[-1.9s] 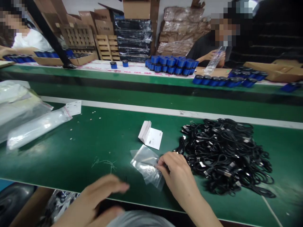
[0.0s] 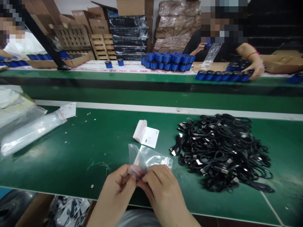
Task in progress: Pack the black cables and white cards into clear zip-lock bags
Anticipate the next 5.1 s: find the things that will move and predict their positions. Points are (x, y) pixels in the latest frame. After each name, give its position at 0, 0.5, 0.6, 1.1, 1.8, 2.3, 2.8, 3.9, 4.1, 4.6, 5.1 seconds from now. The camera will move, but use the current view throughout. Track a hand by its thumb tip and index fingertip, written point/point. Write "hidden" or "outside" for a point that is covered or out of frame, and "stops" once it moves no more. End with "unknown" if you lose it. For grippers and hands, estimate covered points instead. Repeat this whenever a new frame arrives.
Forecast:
clear zip-lock bag: (137, 160) (133, 166) (132, 167) (135, 169) (134, 162) (134, 163) (131, 160) (111, 148) (119, 152) (131, 153) (126, 169)
white printed card: hidden hidden hidden hidden (145, 130) (145, 131) (150, 135) (134, 180) (132, 189) (141, 172) (129, 170)
left hand: (139, 173)/(144, 176) (144, 174)/(144, 184) (144, 176)/(144, 188) (140, 180)/(137, 196) (138, 170)/(138, 180) (138, 170)/(138, 181) (134, 164)/(136, 174) (113, 155)/(115, 168) (122, 162)/(123, 166) (133, 171)/(134, 182) (139, 189)/(145, 191)
right hand: (143, 174)/(143, 185) (151, 182)/(141, 157) (151, 181)/(141, 157) (152, 171)/(143, 159) (140, 145)/(143, 125) (141, 145)/(143, 125) (157, 139)/(155, 139) (137, 188)/(134, 195) (147, 190)/(136, 186) (145, 180)/(136, 169) (145, 175)/(138, 177)

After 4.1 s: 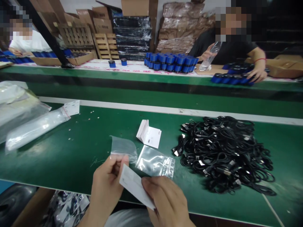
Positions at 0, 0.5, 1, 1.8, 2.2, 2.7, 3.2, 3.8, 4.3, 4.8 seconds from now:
clear zip-lock bag: (123, 150) (135, 151) (130, 167) (136, 160) (136, 159) (136, 159) (136, 158) (138, 168) (149, 192) (150, 188)
white printed card: (137, 187) (144, 170) (133, 168) (136, 158) (136, 158) (135, 157) (135, 157) (131, 166) (145, 196) (142, 187)
coiled black USB cable: hidden hidden hidden (181, 146) (172, 162) (161, 168) (160, 175) (148, 175) (148, 192) (151, 186)
left hand: (126, 159)/(127, 164) (137, 169)/(138, 180) (142, 187)/(148, 189) (146, 169)/(144, 181) (145, 168)/(145, 179) (147, 169)/(148, 175) (144, 172)/(147, 174) (149, 184)/(156, 189) (148, 177)/(148, 183) (155, 195)/(152, 189)
right hand: (151, 188)/(141, 184) (149, 178)/(140, 167) (149, 174)/(142, 175) (188, 150)/(178, 149) (178, 156)/(176, 146) (167, 171)/(174, 175) (167, 183)/(168, 191) (157, 176)/(151, 183) (165, 190)/(161, 197) (157, 189)/(160, 192)

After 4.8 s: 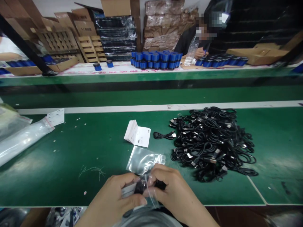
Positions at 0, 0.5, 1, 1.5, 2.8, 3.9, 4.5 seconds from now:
clear zip-lock bag: (140, 189) (136, 193) (137, 191) (139, 191) (144, 189) (146, 187) (146, 194)
white printed card: (131, 190) (134, 197) (136, 197) (139, 196) (143, 194) (145, 195) (145, 202)
coiled black USB cable: (141, 187) (136, 195) (137, 197) (142, 196) (148, 191) (149, 191) (146, 196)
left hand: (145, 195)/(142, 190) (138, 173)/(139, 175) (138, 174)/(141, 178) (144, 178)/(145, 179) (132, 171)/(135, 175) (146, 177)/(147, 175) (141, 180)/(148, 181)
right hand: (147, 189)/(148, 192) (147, 180)/(145, 188) (150, 178)/(148, 187) (150, 177)/(148, 178) (153, 171)/(154, 179) (152, 170)/(148, 172) (152, 177)/(143, 185)

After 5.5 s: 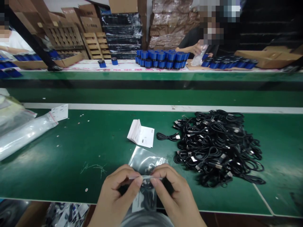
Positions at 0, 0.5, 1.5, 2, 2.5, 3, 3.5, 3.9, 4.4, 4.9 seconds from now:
clear zip-lock bag: (145, 194) (146, 197) (122, 205) hidden hidden hidden hidden hidden hidden hidden
clear zip-lock bag: (148, 161) (148, 161) (148, 161) (141, 173) (138, 182) (140, 181) (137, 160) (144, 157) (141, 155) (135, 164)
white printed card: (143, 199) (143, 202) (122, 208) hidden hidden hidden hidden hidden hidden hidden
coiled black USB cable: (149, 195) (150, 200) (125, 206) hidden hidden hidden hidden hidden hidden hidden
left hand: (142, 177)/(144, 185) (144, 178)/(146, 186) (111, 191)/(104, 207) unknown
right hand: (154, 178)/(151, 183) (152, 180)/(151, 188) (149, 186)/(146, 168) (153, 174)/(153, 159) (153, 179)/(150, 177) (151, 177)/(146, 187) (143, 178)/(145, 187) (144, 174)/(140, 173) (152, 180)/(143, 159) (153, 168)/(145, 155)

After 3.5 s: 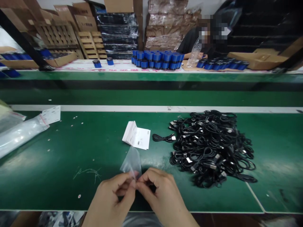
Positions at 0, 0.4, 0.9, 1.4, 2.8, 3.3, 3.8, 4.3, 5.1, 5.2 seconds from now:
clear zip-lock bag: (132, 164) (139, 161) (136, 159) (130, 169) (116, 169) (117, 168) (118, 166) (106, 161) (95, 155) (99, 155)
white printed card: hidden hidden hidden hidden hidden (137, 133) (138, 134) (129, 175) (126, 180) (127, 181)
white folded card: hidden hidden hidden hidden hidden hidden (144, 133) (144, 140) stops
left hand: (135, 182)/(139, 177) (133, 175)/(136, 174) (139, 178)/(134, 194) (132, 185)/(132, 200) (112, 176)/(105, 192) (112, 175)/(106, 191) (114, 174)/(108, 190) (105, 160)/(111, 164) (96, 162)/(101, 170) (98, 162)/(102, 173)
right hand: (138, 182)/(141, 191) (139, 178)/(135, 177) (147, 184)/(138, 162) (149, 172)/(141, 158) (133, 145)/(134, 128) (138, 143)/(135, 128) (140, 144)/(137, 125) (140, 187)/(131, 191) (123, 190)/(124, 181) (128, 188)/(126, 195)

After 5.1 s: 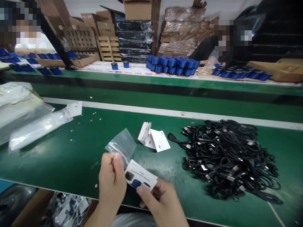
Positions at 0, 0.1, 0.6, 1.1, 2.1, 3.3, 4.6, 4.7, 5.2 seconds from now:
clear zip-lock bag: (121, 148) (124, 148) (134, 154) (141, 161) (143, 170) (145, 173) (154, 199) (156, 200) (159, 196)
coiled black USB cable: (178, 141) (178, 141) (178, 141) (178, 141) (180, 141) (157, 179) (153, 191) (153, 191) (159, 195)
white printed card: (141, 177) (142, 177) (145, 189) (146, 166) (143, 166) (141, 167) (153, 212) (154, 214) (160, 213)
left hand: (117, 155)/(121, 163) (118, 155)/(121, 166) (135, 168)/(136, 176) (145, 181)/(148, 188) (151, 177)/(150, 190) (149, 186)/(155, 192) (160, 193)/(156, 180) (160, 191)/(155, 180) (156, 190)/(152, 183)
right hand: (139, 186)/(138, 177) (143, 184)/(140, 191) (155, 193)/(145, 188) (159, 188)/(154, 196) (185, 149)/(179, 146) (168, 189)/(156, 179) (163, 180)/(165, 191) (163, 180)/(165, 192) (163, 184)/(158, 200)

